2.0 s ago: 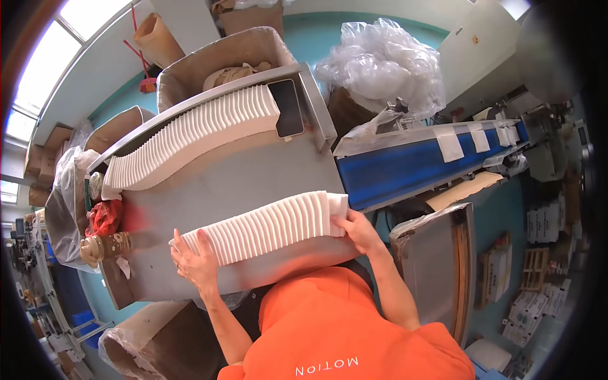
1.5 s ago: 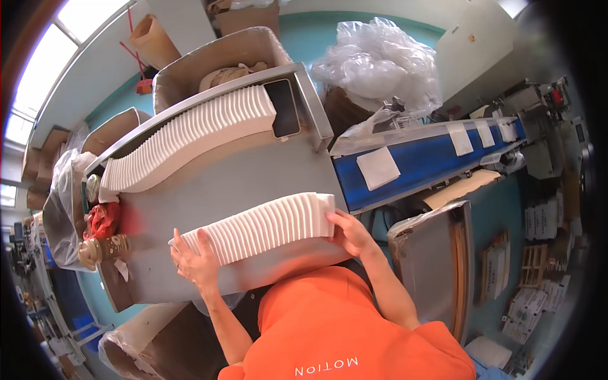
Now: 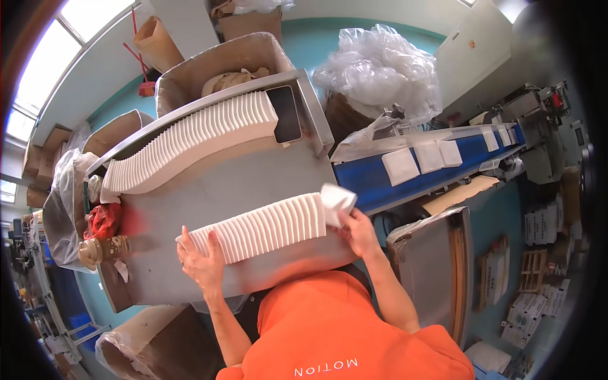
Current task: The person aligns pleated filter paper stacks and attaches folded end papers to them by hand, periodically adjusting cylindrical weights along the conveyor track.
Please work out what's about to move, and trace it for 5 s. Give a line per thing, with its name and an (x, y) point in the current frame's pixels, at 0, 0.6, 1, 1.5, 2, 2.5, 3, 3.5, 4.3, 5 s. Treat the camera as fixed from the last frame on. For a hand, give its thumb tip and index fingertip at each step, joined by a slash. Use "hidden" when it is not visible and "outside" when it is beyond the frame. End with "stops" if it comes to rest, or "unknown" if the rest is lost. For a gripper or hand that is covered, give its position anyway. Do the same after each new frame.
shorter row of folded white papers: (257, 231) (264, 228) (264, 227) (264, 228) (266, 229) (273, 228) (271, 228) (268, 228) (282, 160) (279, 161)
folded white paper: (337, 203) (425, 159) (425, 159) (425, 159) (425, 159) hidden hidden hidden hidden hidden
folded white paper: hidden (358, 189) (483, 147) (483, 147) (483, 147) (483, 147) hidden hidden hidden hidden
folded white paper: hidden hidden hidden hidden hidden hidden (353, 181) (375, 172) hidden hidden
folded white paper: hidden hidden hidden hidden hidden hidden hidden (340, 202) (382, 171) (385, 166)
left hand: (212, 233)/(182, 228) (222, 234)/(190, 225) (224, 235)/(190, 224) (229, 235)/(195, 222) (237, 235)/(203, 220) (243, 237)/(208, 219) (242, 235)/(206, 219) (245, 235)/(206, 220) (260, 192)/(226, 178) (259, 191)/(225, 177)
right hand: (339, 211)/(333, 209) (352, 202)/(348, 200) (330, 217)/(324, 214) (323, 211)/(315, 211) (320, 211)/(317, 209) (330, 209)/(326, 209) (349, 202)/(341, 201) (342, 209)/(335, 206) (399, 166)/(408, 168) (398, 167)/(399, 171)

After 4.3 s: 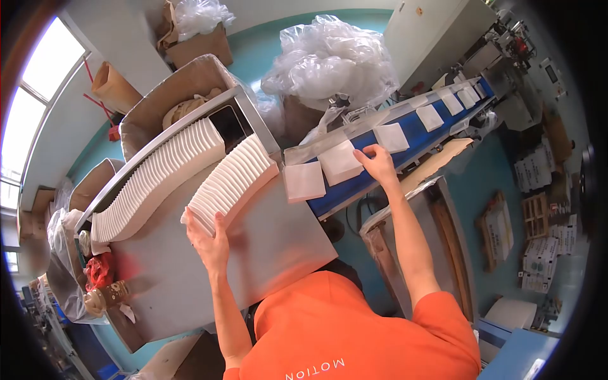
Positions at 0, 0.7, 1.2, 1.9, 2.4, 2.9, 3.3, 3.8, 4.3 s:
shorter row of folded white papers: (233, 180) (230, 182) (227, 184) (241, 247) (252, 248) (253, 246) (252, 246) (254, 242) (250, 241)
folded white paper: (341, 162) (338, 158) (369, 143) hidden hidden hidden hidden hidden hidden
folded white paper: hidden hidden hidden hidden hidden (313, 197) (356, 156) stops
left hand: (219, 215)/(187, 209) (218, 214)/(187, 208) (212, 208)/(176, 203) (228, 268)/(195, 254) (233, 272)/(202, 259) (236, 266)/(204, 257) (234, 265)/(201, 257) (239, 258)/(203, 250) (240, 254)/(202, 247)
right hand: (356, 154)/(367, 153) (351, 156)/(354, 159) (357, 141)/(368, 135) (279, 224)/(285, 218) (307, 209)/(303, 208) (311, 212)/(306, 210) (300, 232)/(296, 230) (303, 225)/(296, 227) (291, 220)/(287, 223)

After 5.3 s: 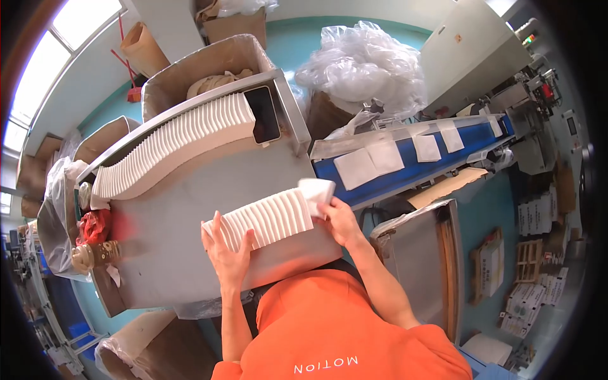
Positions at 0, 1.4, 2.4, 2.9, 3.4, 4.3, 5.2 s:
folded white paper: hidden (323, 190) (425, 149) (425, 149) hidden hidden hidden
left hand: (252, 232)/(216, 213) (267, 229)/(225, 210) (287, 225)/(244, 201) (288, 223)/(253, 197) (288, 223)/(254, 196) (293, 225)/(262, 200) (288, 223)/(257, 196)
right hand: (320, 201)/(314, 200) (329, 200)/(323, 200) (305, 219)/(301, 222) (319, 203)/(314, 197) unknown

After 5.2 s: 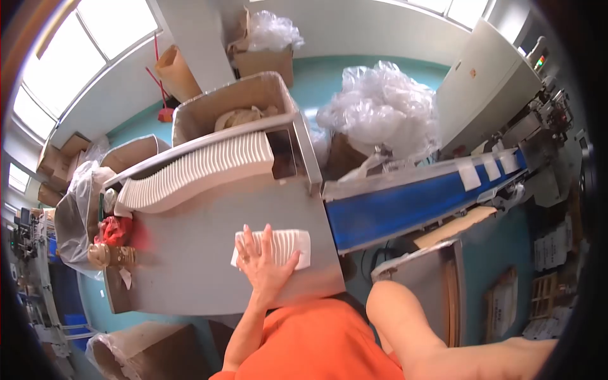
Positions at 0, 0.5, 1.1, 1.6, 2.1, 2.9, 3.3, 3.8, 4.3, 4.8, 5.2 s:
shorter row of folded white papers: (275, 248) (274, 249) (285, 250) (279, 251) (279, 252) (277, 252) (276, 253) (278, 255) (280, 256) (281, 250) (294, 251)
loose white paper scrap: hidden hidden hidden hidden hidden hidden hidden (317, 233) (292, 245) (260, 258) (245, 195)
left hand: (294, 255)/(269, 228) (296, 253)/(267, 227) (298, 260)/(268, 234) (299, 259)/(274, 230) (299, 260)/(275, 232) (300, 261)/(274, 233) (300, 262)/(276, 234) (300, 262)/(276, 234) (300, 263)/(276, 235) (299, 264)/(277, 237) (283, 256)/(254, 240)

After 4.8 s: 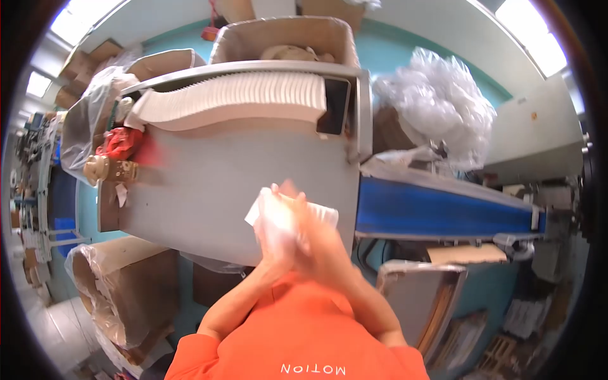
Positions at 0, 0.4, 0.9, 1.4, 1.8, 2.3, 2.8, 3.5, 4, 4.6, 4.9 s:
shorter row of folded white papers: (302, 215) (316, 221) (314, 219) (313, 217) (311, 219) (315, 218) (315, 214) (317, 217) stops
loose white paper scrap: (275, 217) (279, 138) stops
folded white paper: hidden hidden hidden hidden (373, 204) (434, 207) (434, 207) hidden hidden hidden hidden
folded white paper: hidden hidden hidden hidden hidden hidden (372, 203) (452, 208) (452, 208) hidden hidden
left hand: (315, 235)/(303, 199) (303, 223)/(275, 194) (304, 223)/(276, 199) (318, 229)/(283, 189) (318, 230)/(283, 189) (324, 233)/(298, 190) (323, 230)/(300, 188) (332, 239)/(314, 194) (333, 239)/(313, 193) (331, 236)/(306, 188) (329, 232)/(297, 188)
right hand: (286, 250)/(288, 211) (344, 222)/(342, 222) (355, 215)/(343, 213) (342, 215)/(337, 211) (364, 221)/(359, 215) (343, 222)/(337, 219) (367, 219)/(360, 215) (341, 216)/(336, 212) (339, 216)/(334, 215) (340, 223)/(332, 223) (367, 217)/(357, 214)

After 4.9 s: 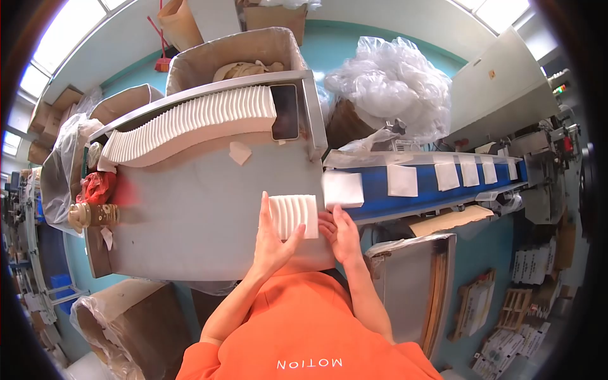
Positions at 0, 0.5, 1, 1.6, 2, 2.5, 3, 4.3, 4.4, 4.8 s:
folded white paper: (343, 189) (400, 182) (400, 182) hidden hidden hidden hidden hidden hidden hidden
folded white paper: hidden hidden hidden hidden hidden hidden hidden (339, 198) (356, 202) (403, 209)
right hand: (338, 207)/(328, 207) (311, 212)/(306, 213) (306, 215)/(306, 211) (317, 222)/(318, 220) (309, 215)/(302, 218) (322, 208)/(318, 207) (318, 207)/(314, 208) (329, 201)/(321, 199) (339, 205)/(329, 205) (337, 298)/(333, 291)

